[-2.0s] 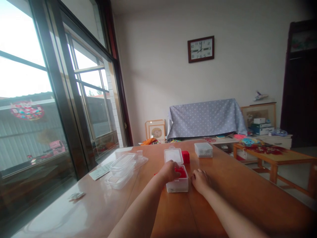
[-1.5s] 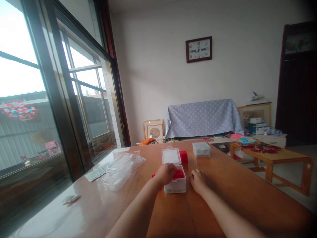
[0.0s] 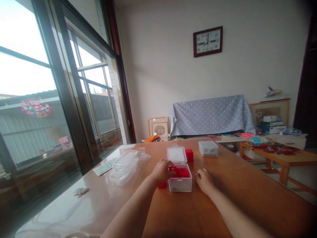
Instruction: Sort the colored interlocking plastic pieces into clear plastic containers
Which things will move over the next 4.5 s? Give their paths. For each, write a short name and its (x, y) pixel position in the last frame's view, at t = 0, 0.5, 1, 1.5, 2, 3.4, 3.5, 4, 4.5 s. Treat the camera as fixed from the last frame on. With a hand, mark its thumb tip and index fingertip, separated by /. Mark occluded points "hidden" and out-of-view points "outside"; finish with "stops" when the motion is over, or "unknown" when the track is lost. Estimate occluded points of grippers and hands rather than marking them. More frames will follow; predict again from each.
red interlocking plastic piece: hidden hidden (161, 175) (161, 175) (160, 174) (183, 170) (183, 171) hidden hidden
left hand: (173, 173)/(174, 169) (171, 173)/(175, 174) (161, 179)/(163, 172) (162, 181)/(163, 173) (161, 180)/(162, 171) (180, 173)/(184, 174) (181, 173)/(185, 175) (163, 170)/(166, 166) (161, 182)/(162, 172)

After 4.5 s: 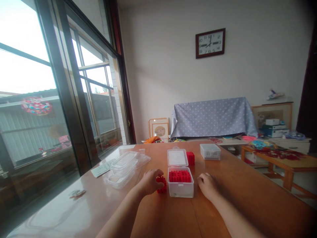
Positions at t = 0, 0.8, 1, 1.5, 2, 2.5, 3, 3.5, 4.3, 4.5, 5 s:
stack of red interlocking pieces: (162, 186) (162, 186) (162, 186) (162, 186) (162, 186) (155, 190) (158, 205) (163, 212) (162, 217) (161, 216) (160, 219)
red interlocking plastic piece: (160, 179) (172, 173) (175, 176) (174, 176) hidden hidden hidden hidden hidden hidden hidden
left hand: (161, 186)/(163, 176) (172, 176)/(176, 171) (172, 177)/(177, 177) (173, 175)/(175, 175) (151, 184)/(152, 178) (162, 197)/(159, 176) (166, 212)/(165, 195) (169, 218)/(168, 196) (174, 221)/(171, 200) (174, 221)/(171, 201) (176, 218)/(172, 202)
right hand: (200, 178)/(200, 182) (200, 178)/(200, 182) (200, 178)/(200, 182) (200, 178)/(200, 182) (201, 179)/(200, 183) (201, 179)/(201, 183) (200, 179)/(200, 183) (203, 179)/(200, 178) (175, 202)/(176, 198) (174, 203)/(175, 198) (175, 204)/(175, 202)

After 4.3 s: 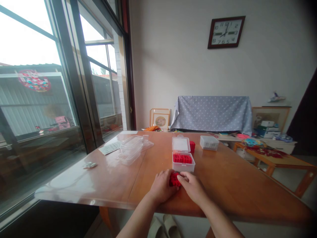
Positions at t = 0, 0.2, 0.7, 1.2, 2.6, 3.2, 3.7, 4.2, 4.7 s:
red interlocking plastic piece: (175, 177) (175, 176) (177, 178) (181, 177) (178, 166) (178, 166) hidden hidden hidden
red interlocking plastic piece: hidden hidden hidden hidden hidden hidden (177, 179) (179, 179) (184, 156)
right hand: (179, 176)/(179, 174) (178, 176)/(178, 174) (179, 177)/(178, 177) (184, 174)/(183, 172) (180, 162)/(179, 166) (181, 157)/(179, 161) (178, 175)/(180, 175) (181, 175)/(182, 177) (188, 154)/(187, 153)

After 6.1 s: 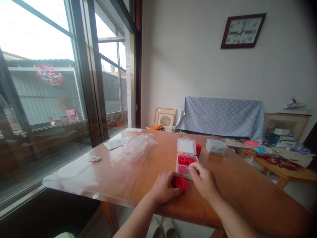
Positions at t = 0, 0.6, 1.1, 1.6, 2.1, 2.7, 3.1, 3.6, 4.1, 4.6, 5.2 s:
red interlocking plastic piece: hidden (182, 183) (187, 172) (186, 161) (184, 166) hidden hidden hidden hidden hidden hidden
red interlocking plastic piece: hidden hidden hidden hidden hidden hidden (182, 183) (183, 185) (184, 185) (195, 160) (193, 164)
right hand: (191, 168)/(189, 171) (183, 182)/(184, 181) (192, 169)/(190, 168) (190, 159)/(187, 158) (187, 162)/(182, 162) (195, 164)/(192, 164) (185, 184)/(184, 182) (185, 185)/(185, 183) (186, 181)/(184, 179) (200, 159)/(198, 157) (198, 165)/(194, 164)

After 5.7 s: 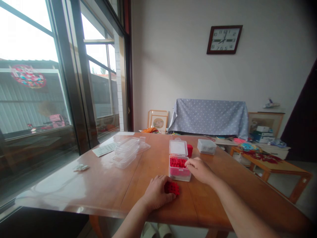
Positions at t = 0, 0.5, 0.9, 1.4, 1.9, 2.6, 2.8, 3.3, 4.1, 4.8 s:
red interlocking plastic piece: hidden hidden (174, 186) (180, 178) (185, 162) (184, 166) hidden hidden hidden hidden
red interlocking plastic piece: hidden hidden hidden hidden hidden hidden hidden (174, 186) (181, 177) (184, 163)
right hand: (189, 166)/(186, 169) (184, 174)/(182, 178) (176, 188)/(177, 187) (183, 175)/(181, 172) (190, 162)/(187, 160) (190, 166)/(186, 167) (191, 164)/(186, 164) (176, 189)/(174, 186) (184, 175)/(182, 172) (190, 163)/(185, 160)

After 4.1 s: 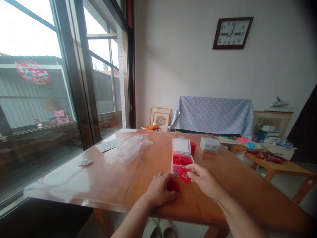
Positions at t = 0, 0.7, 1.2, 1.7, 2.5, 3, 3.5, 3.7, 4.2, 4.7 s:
red interlocking plastic piece: (184, 175) (187, 161) (188, 163) hidden hidden hidden hidden hidden hidden hidden
red interlocking plastic piece: hidden (174, 186) (174, 186) (172, 186) (174, 185) (182, 165) (187, 160) (186, 161) (187, 162) hidden
left hand: (177, 197)/(175, 182) (176, 196)/(175, 183) (176, 196)/(175, 183) (165, 181)/(169, 177) (170, 188)/(172, 178) (169, 180)/(169, 176) stops
right hand: (188, 172)/(185, 170) (194, 160)/(188, 158) (193, 163)/(188, 163) (179, 182)/(176, 182) (176, 186)/(176, 182) (184, 164)/(184, 165) (191, 157)/(189, 157) (192, 159)/(189, 159) (191, 161)/(188, 162) (185, 164)/(180, 161)

